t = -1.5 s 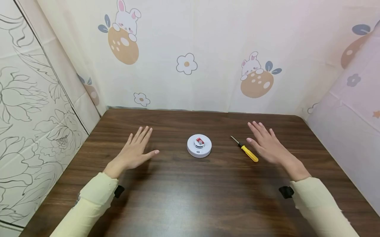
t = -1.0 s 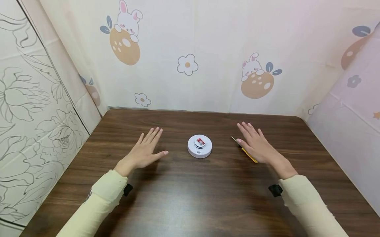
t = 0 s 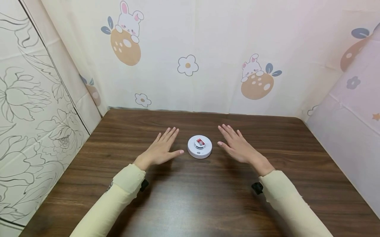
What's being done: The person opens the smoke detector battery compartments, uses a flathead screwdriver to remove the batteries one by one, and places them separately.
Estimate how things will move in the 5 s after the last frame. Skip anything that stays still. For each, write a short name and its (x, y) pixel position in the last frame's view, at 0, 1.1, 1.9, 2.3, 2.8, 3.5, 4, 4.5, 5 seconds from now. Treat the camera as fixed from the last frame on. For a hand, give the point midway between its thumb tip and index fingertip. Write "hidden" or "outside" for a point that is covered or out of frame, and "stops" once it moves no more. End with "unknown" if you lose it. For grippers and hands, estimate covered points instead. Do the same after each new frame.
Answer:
left hand: (186, 140) (197, 147) (199, 146) (200, 146) unknown
right hand: (225, 134) (213, 143) (211, 146) (211, 146) (211, 146) (211, 145) (211, 144) (211, 142) (212, 140)

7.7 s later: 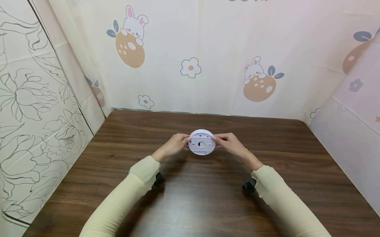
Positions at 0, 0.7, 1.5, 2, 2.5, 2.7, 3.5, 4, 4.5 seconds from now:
round white smoke detector: (202, 142) (202, 143) (202, 145) (202, 147) (202, 149) stops
left hand: (198, 140) (198, 142) (198, 146) (198, 147) (197, 149) stops
right hand: (217, 139) (217, 140) (218, 142) (218, 145) (218, 147) (218, 148) (216, 149) (216, 150) (216, 146)

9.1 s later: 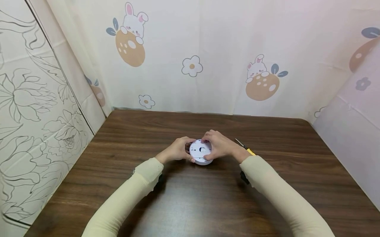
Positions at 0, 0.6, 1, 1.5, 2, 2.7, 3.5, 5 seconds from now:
white oblong mounting plate: (201, 149) (201, 150) (201, 150) (201, 150) (203, 145) (211, 134) (216, 131) (217, 136)
right hand: (208, 151) (207, 150) (207, 151) (207, 152) (211, 148) (219, 136) (225, 133) (225, 138)

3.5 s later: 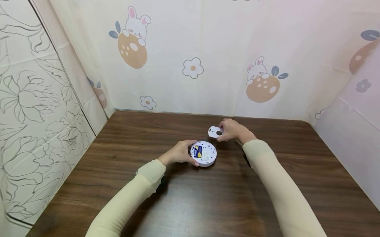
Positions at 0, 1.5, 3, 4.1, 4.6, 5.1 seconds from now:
right hand: (226, 134) (226, 139) (238, 136) (252, 154) (256, 159) (257, 156)

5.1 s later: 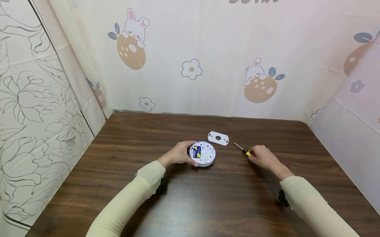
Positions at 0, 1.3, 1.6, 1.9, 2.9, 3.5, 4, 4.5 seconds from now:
yellow-handled screwdriver: (249, 154) (243, 146) (242, 145) (240, 145) (235, 146) (232, 147) (229, 146) (227, 145)
right hand: (255, 156) (248, 147) (247, 146) (246, 147) (239, 148) (236, 149) (234, 148) (233, 147)

